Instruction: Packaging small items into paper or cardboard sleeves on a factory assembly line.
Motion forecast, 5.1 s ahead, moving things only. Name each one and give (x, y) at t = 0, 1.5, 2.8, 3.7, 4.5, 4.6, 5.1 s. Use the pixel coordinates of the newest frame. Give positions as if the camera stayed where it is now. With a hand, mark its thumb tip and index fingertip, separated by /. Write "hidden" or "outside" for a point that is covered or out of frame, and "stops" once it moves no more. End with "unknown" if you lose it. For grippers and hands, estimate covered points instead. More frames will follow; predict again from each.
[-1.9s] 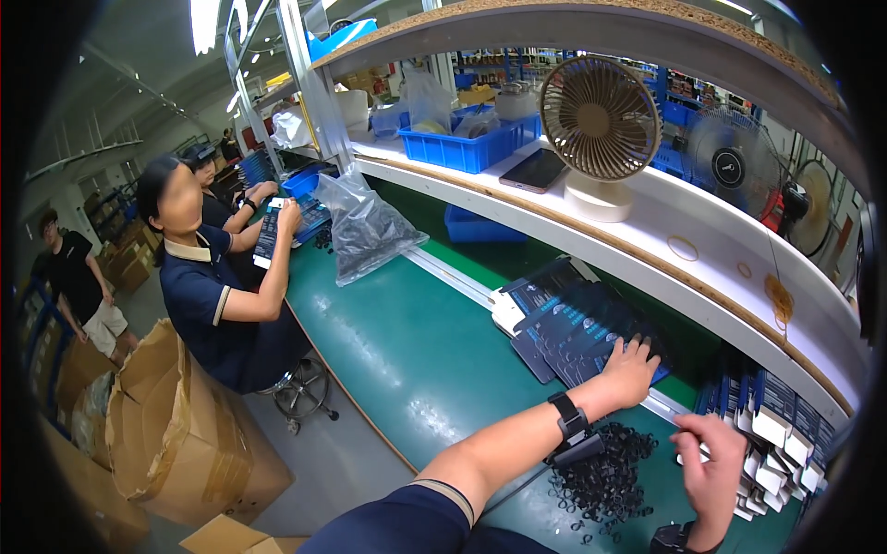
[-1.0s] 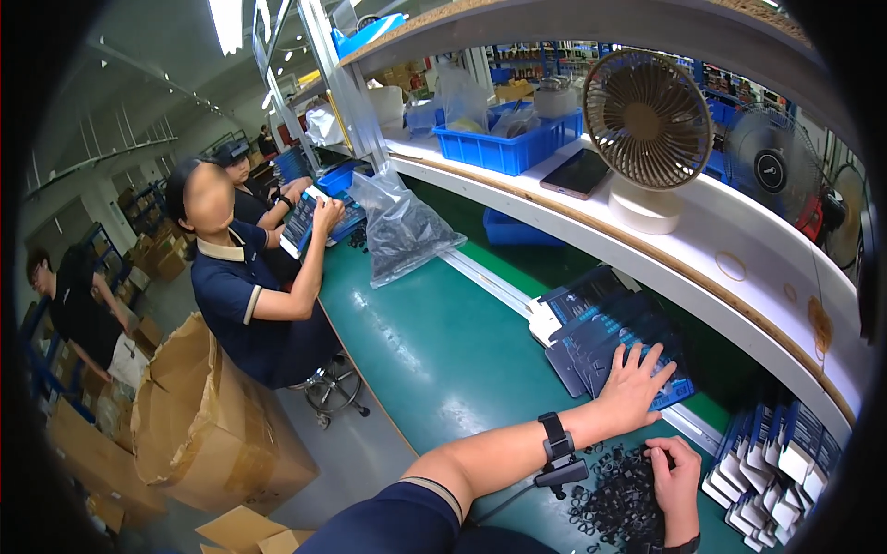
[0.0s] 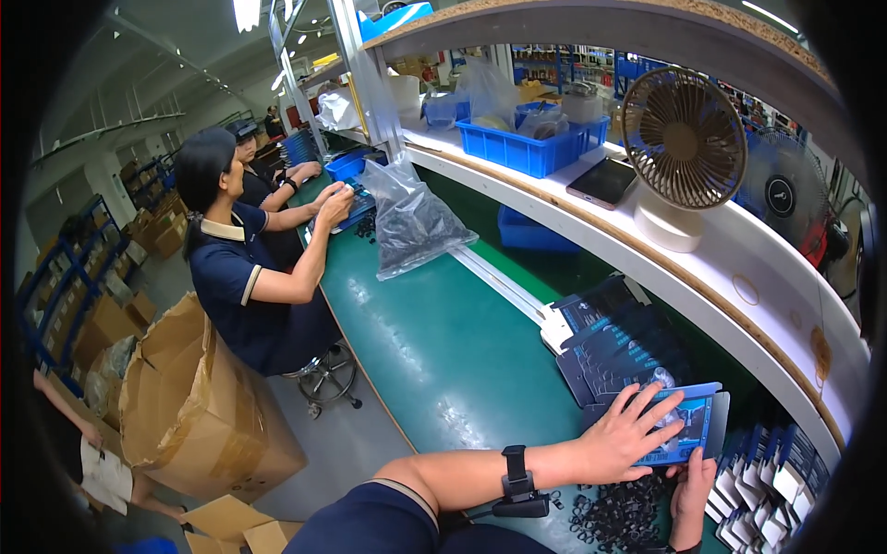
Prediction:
dark blue printed cardboard sleeve: (654, 427) (672, 440) (636, 416) (631, 461) (638, 460) (639, 458) (637, 449)
small black plastic hanging hook: hidden hidden hidden hidden (697, 462) (713, 460) (735, 419)
left hand: (646, 468)/(679, 421) (650, 438)/(667, 420) (623, 355)/(635, 350) (639, 389)/(653, 389) (648, 385)/(665, 384) (651, 384)/(667, 382) (645, 380)/(654, 380)
right hand: (699, 445)/(686, 449) (711, 438)/(715, 415) (657, 473)/(653, 461) (656, 465)/(654, 449) (678, 453)/(685, 453) (697, 448)/(704, 450) (726, 427)/(741, 410)

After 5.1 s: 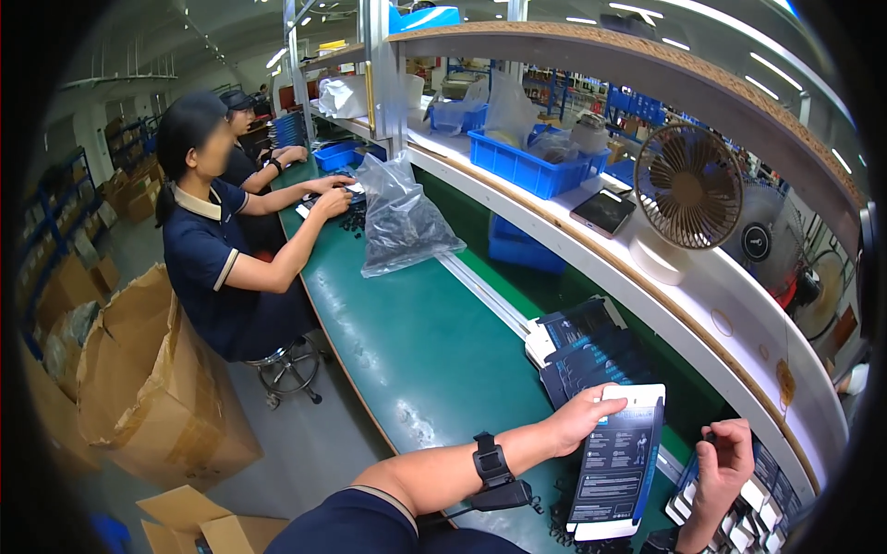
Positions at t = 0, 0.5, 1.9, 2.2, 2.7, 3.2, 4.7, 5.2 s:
dark blue printed cardboard sleeve: (617, 461) (623, 441) (639, 482) (635, 476) (634, 480) (625, 476) (627, 458) (638, 465)
small black plastic hanging hook: (710, 436) hidden hidden hidden (644, 450) (639, 443) (680, 393) (691, 424)
left hand: (628, 398)/(635, 399) (614, 406)/(620, 395) (635, 462)/(647, 441) (638, 454)/(645, 441) (634, 462)/(637, 437) (634, 432)/(641, 439) (605, 450)/(659, 440) (621, 479)/(666, 436)
right hand: (701, 443)/(716, 429) (658, 433)/(669, 423) (651, 460)/(664, 454) (647, 461)/(660, 455) (663, 440)/(668, 418) (657, 445)/(664, 444) (668, 435)/(687, 400) (688, 438)/(697, 429)

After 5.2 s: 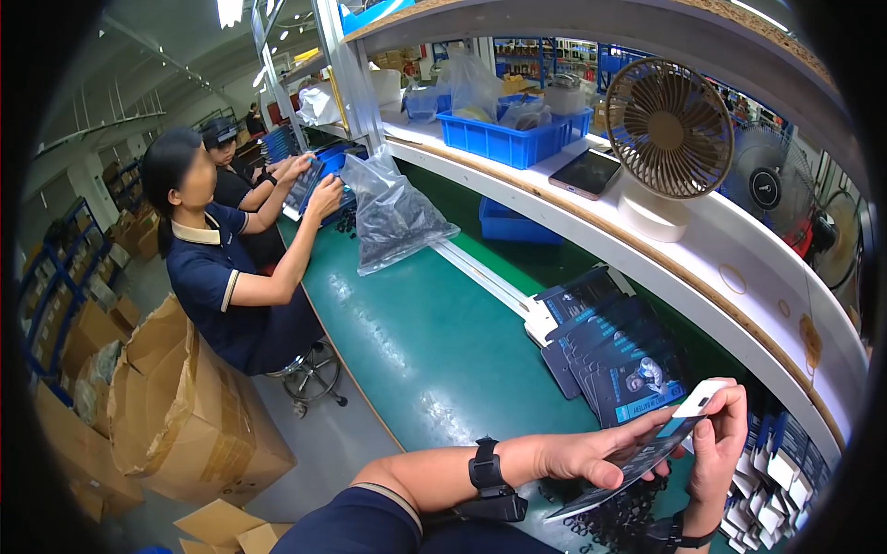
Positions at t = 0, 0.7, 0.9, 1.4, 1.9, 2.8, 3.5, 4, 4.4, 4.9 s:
dark blue printed cardboard sleeve: (644, 452) (656, 436) (657, 432) (659, 440) (644, 436) (600, 466) (600, 503) (618, 502) (616, 497) (639, 416)
small black plastic hanging hook: (703, 402) (696, 376) (694, 380) (685, 385) (670, 365) hidden hidden (681, 439) (689, 431) (693, 413)
left hand: (616, 473)/(680, 414) (637, 425)/(668, 417) (644, 427)/(661, 414) (640, 423)/(649, 375) (630, 394)/(634, 366) (594, 369)/(609, 320) (644, 435)/(672, 403) (602, 379)/(608, 365) (564, 385)/(527, 386) (641, 408)/(648, 366)
right hand: (699, 419)/(713, 405) (721, 402)/(704, 396) (719, 406)/(704, 399) (705, 410)/(703, 390) (692, 410)/(713, 371) (646, 413)/(662, 387) (641, 457)/(655, 441) (671, 456)/(690, 443) (675, 452)/(697, 442) (691, 405)/(710, 409)

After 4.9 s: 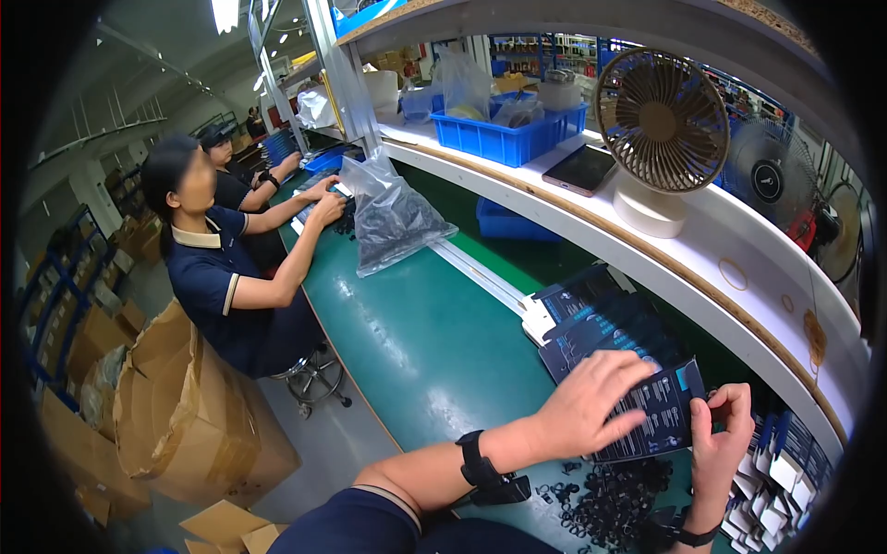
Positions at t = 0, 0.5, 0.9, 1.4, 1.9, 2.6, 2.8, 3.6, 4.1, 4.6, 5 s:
dark blue printed cardboard sleeve: (638, 415) (619, 398) (626, 401) (622, 400) (618, 396) (610, 397) (613, 396) (649, 437) (629, 426) (608, 367) (605, 358)
left hand: (639, 408)/(647, 364) (632, 439)/(663, 363) (629, 442)/(673, 372) (627, 443)/(669, 374) (626, 438)/(667, 372) (629, 435)/(669, 377) (631, 434)/(669, 372) (648, 422)/(650, 351) (616, 359)/(623, 342) (559, 309)/(565, 302) (550, 297)/(564, 293)
right hand: (692, 404)/(711, 409) (688, 395)/(707, 373) (697, 392)/(696, 374) (689, 402)/(688, 380) (689, 394)/(686, 378) (681, 396)/(687, 361) (673, 410)/(687, 356) (711, 399)/(721, 374) (670, 408)/(688, 365) (595, 460)/(638, 383) (624, 443)/(655, 377)

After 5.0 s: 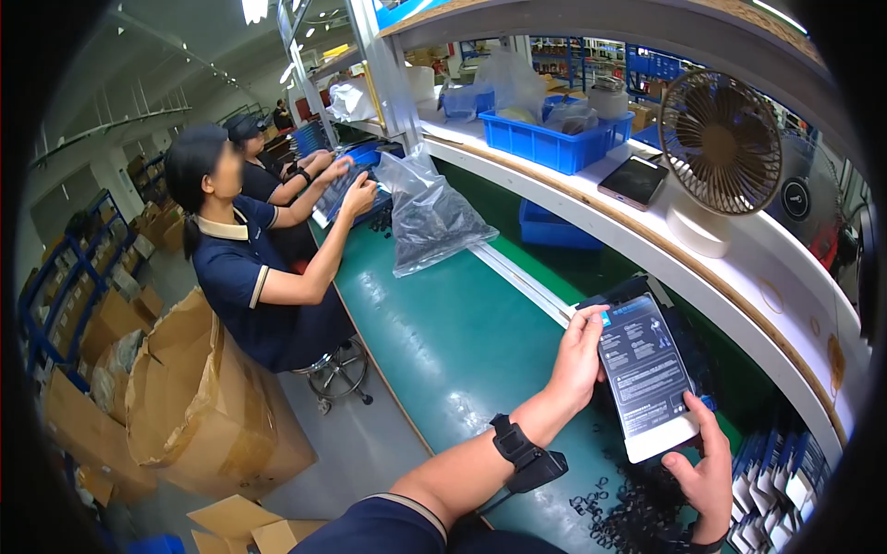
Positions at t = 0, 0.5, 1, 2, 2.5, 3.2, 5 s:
dark blue printed cardboard sleeve: (646, 377) (683, 426) (656, 432) (735, 446) (713, 431) (662, 403) (720, 432)
stack of flat dark blue cardboard sleeves: (626, 295) (626, 295) (626, 295) (626, 295) (626, 295) (626, 295) (626, 352)
left hand: (594, 313)/(607, 309) (648, 358)/(664, 352) (633, 344)/(657, 341) (666, 424)/(676, 390) (656, 485)/(684, 447) (649, 493)/(681, 459) (653, 483)/(663, 454)
right hand: (659, 461)/(690, 398) (702, 490)/(715, 454) (661, 505)/(658, 480) (728, 500)/(731, 489) (728, 492)/(731, 477) (699, 448)/(688, 438) (711, 477)/(709, 466)

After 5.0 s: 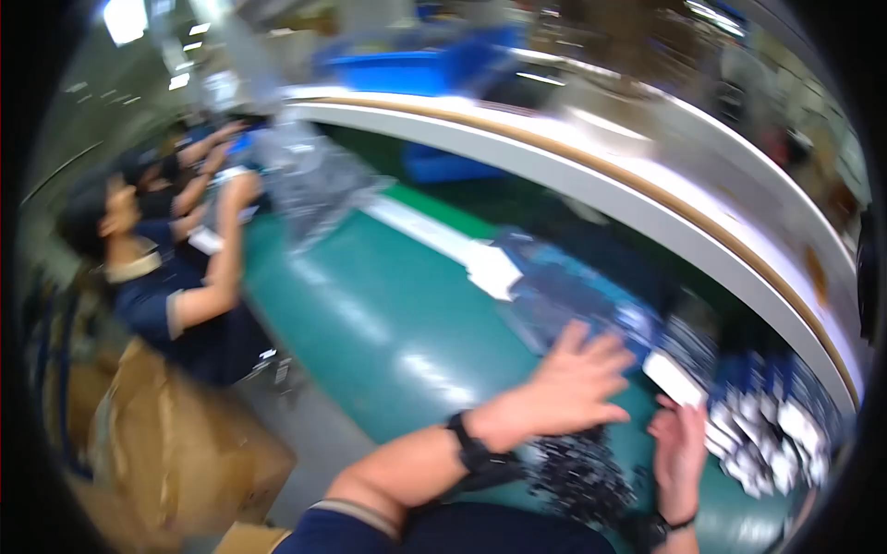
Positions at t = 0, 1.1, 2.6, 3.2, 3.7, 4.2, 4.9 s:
dark blue printed cardboard sleeve: (599, 316) (563, 308) (597, 326) (594, 320) (594, 320) (594, 320) (582, 312)
stack of flat dark blue cardboard sleeves: (547, 284) (535, 263) stops
left hand: (618, 422)/(622, 387) (617, 404)/(628, 377) (634, 390)/(644, 358) (607, 389)/(629, 377) (604, 406)/(626, 381) (611, 408)/(616, 396) (595, 379)/(597, 361)
right hand: (685, 403)/(680, 389) (698, 408)/(671, 422) (561, 483)/(577, 430) (558, 466)/(562, 434) (635, 405)/(638, 383) (652, 398)/(664, 359) (608, 355)/(612, 309)

